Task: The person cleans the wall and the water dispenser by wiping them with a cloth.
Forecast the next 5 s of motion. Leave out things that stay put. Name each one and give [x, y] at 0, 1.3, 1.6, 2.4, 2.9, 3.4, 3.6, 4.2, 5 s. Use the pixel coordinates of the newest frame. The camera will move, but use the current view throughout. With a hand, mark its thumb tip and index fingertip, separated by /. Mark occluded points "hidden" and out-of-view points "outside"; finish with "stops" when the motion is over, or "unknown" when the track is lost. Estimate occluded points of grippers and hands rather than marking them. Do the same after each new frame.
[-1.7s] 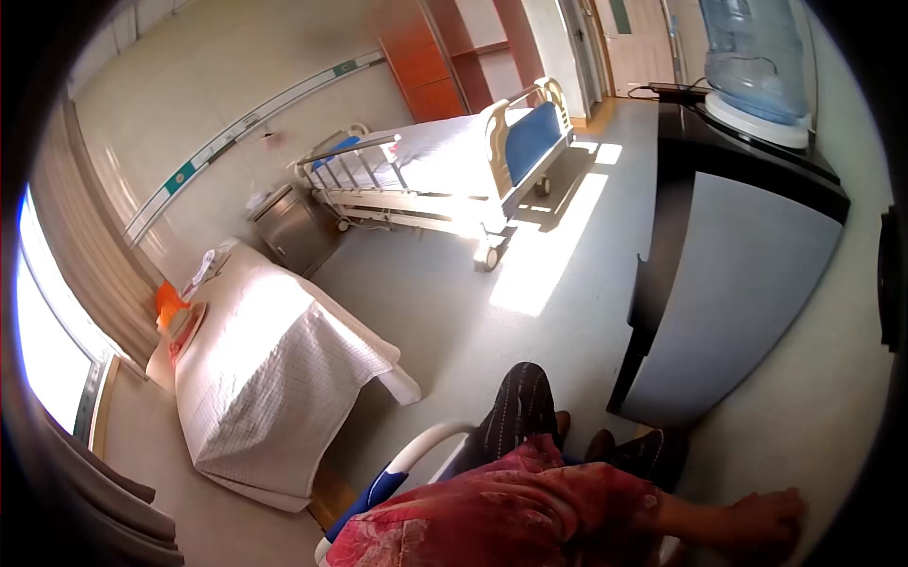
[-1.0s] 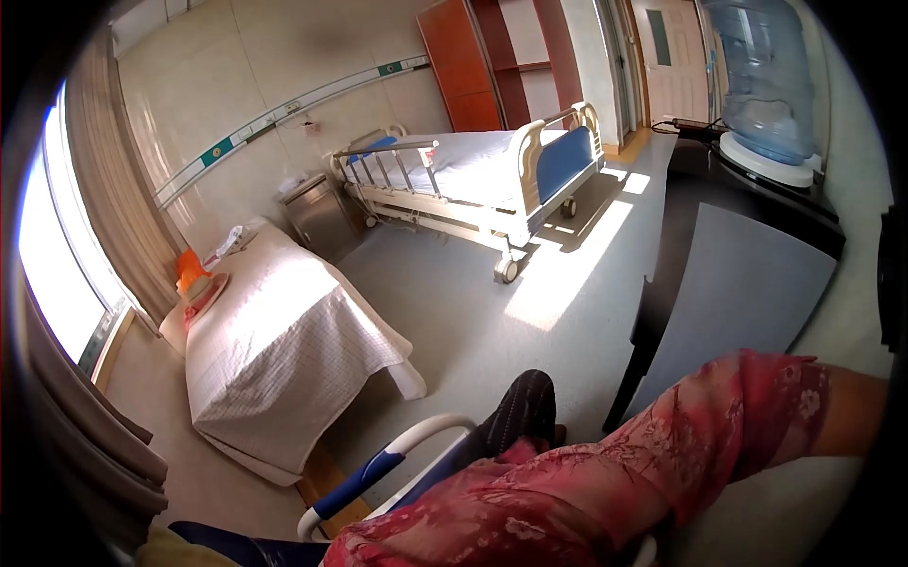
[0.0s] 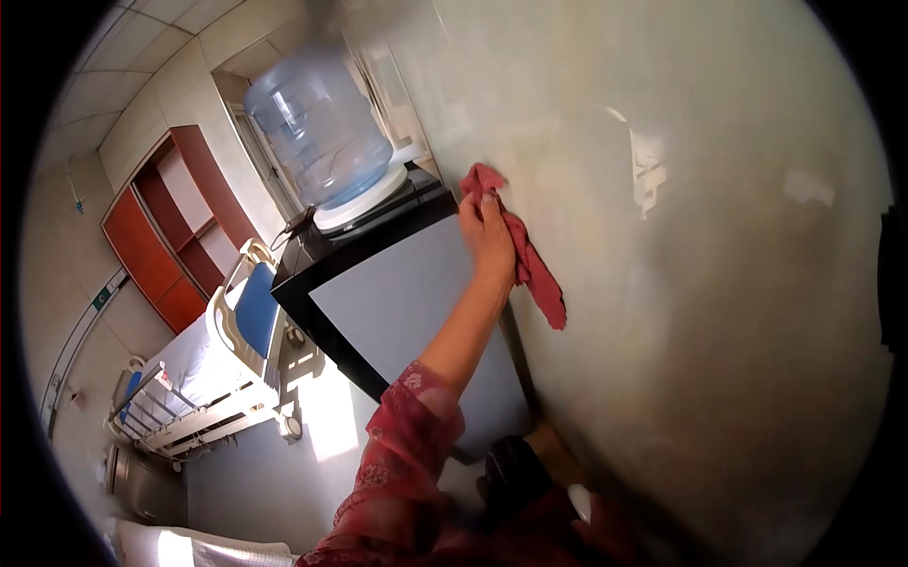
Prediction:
red cleaning cloth: [516, 238] [472, 93] [599, 242] [648, 291] [607, 424] [524, 289] [586, 266] [562, 318] [567, 422]
left hand: [483, 189]/[483, 185] [444, 50]/[436, 51] [577, 259]/[584, 236] [619, 307]/[625, 290] [599, 424]/[604, 409] [527, 287]/[514, 267] [590, 299]/[577, 260] [556, 319]/[548, 303] [570, 416]/[562, 419]

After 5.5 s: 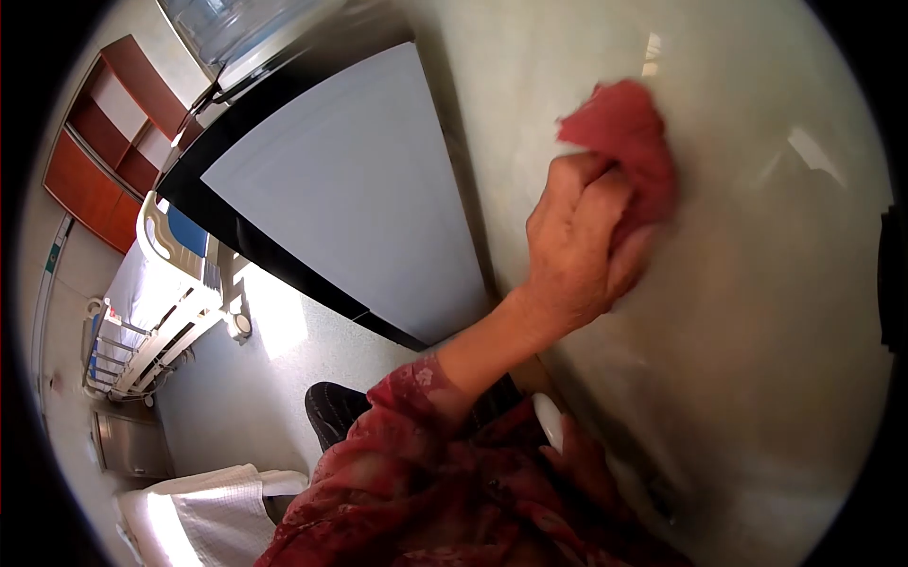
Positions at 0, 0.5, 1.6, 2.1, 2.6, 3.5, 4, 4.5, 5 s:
red cleaning cloth: [630, 145] [491, 190] [575, 358] hidden hidden hidden hidden hidden [641, 404]
left hand: [634, 206]/[608, 166] [490, 174]/[476, 165] [433, 374]/[442, 360] unknown
right hand: [543, 449]/[563, 423] [538, 447]/[556, 419] [573, 386]/[567, 368] unknown

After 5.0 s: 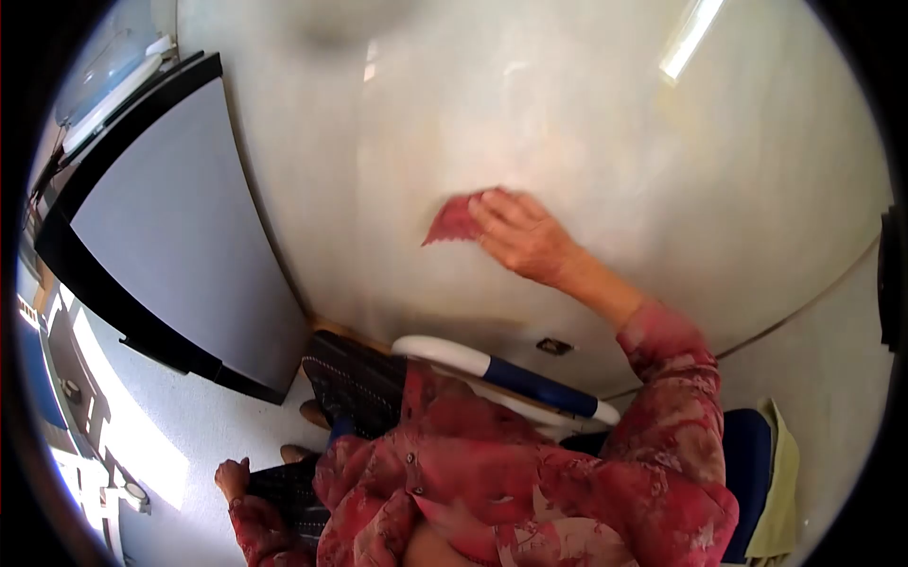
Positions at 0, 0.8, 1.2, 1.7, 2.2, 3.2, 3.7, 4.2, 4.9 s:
red cleaning cloth: [461, 217] [662, 213] [518, 327] hidden hidden hidden [278, 226] [308, 251] [152, 92]
left hand: [246, 460]/[236, 470] [243, 456]/[230, 467] [243, 454]/[232, 468] [237, 458]/[236, 464] [224, 439]/[228, 452] [221, 440]/[226, 454] [223, 450]/[228, 462] stops
right hand: [489, 235]/[486, 222] [662, 236]/[659, 219] [539, 340]/[529, 329] [432, 359]/[422, 352] [380, 337]/[374, 336] [392, 342]/[392, 342] [301, 237]/[291, 229] [320, 254]/[309, 253] [135, 80]/[131, 72]

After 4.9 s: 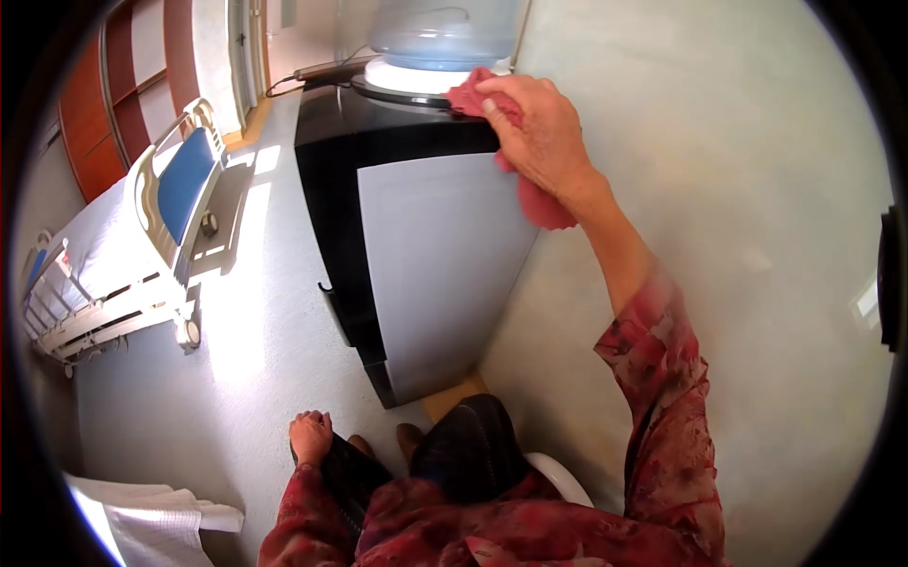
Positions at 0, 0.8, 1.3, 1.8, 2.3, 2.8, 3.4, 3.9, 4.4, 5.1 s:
red cleaning cloth: [505, 136] [350, 226] [375, 170] [364, 194] [347, 147] [477, 126] [515, 116] [523, 138] [518, 153] [505, 282]
right hand: [489, 107]/[486, 92] [353, 271]/[327, 264] [415, 203]/[393, 183] [397, 221]/[367, 208] [329, 99]/[307, 92] [488, 91]/[484, 86] [518, 84]/[527, 89] [531, 110]/[535, 97] [525, 139]/[530, 109] [491, 287]/[500, 265]

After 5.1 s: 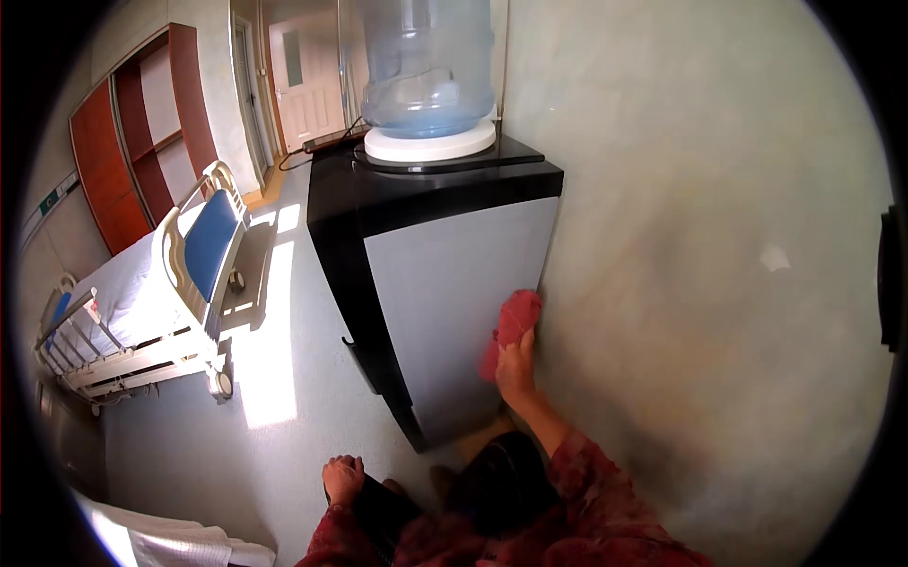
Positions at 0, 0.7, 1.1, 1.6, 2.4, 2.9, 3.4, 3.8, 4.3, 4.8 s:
red cleaning cloth: [514, 326] [527, 313] [505, 386] [402, 353] [349, 410] [299, 260] [325, 267] [306, 288] [335, 279] [346, 352]
right hand: [501, 332]/[508, 310] [535, 295]/[536, 285] [506, 372]/[514, 373] [416, 359]/[414, 356] [463, 456]/[457, 433] [486, 448]/[487, 434] [478, 444]/[480, 432] [475, 444]/[476, 433] stops

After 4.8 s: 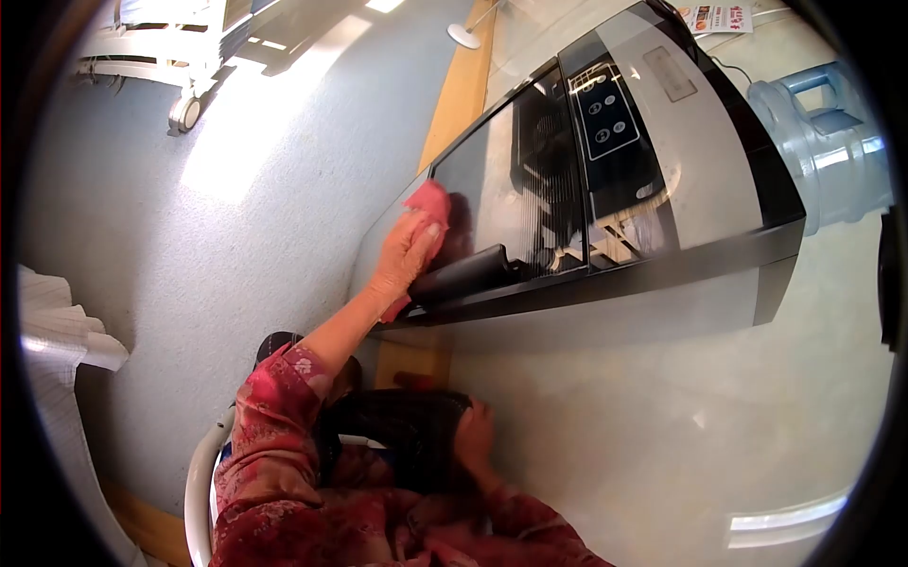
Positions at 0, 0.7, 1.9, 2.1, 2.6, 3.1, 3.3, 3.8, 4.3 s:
red cleaning cloth: [424, 221] [425, 184] [390, 298] [407, 338] [593, 327] [504, 333] [457, 350] [815, 308] [796, 341]
left hand: [432, 227]/[431, 217] [441, 173]/[438, 170] [395, 272]/[398, 279] [404, 310]/[403, 319] [594, 337]/[612, 338] [510, 353]/[521, 347] [468, 366]/[475, 357] [779, 324]/[802, 330] [787, 352]/[792, 350]
right hand: [468, 410]/[472, 396] [471, 406]/[474, 393] [477, 411]/[481, 400] [482, 415]/[485, 404] [494, 422]/[501, 413] [499, 425]/[505, 415] [503, 428]/[509, 418] [510, 431]/[516, 423] [520, 435]/[527, 428]

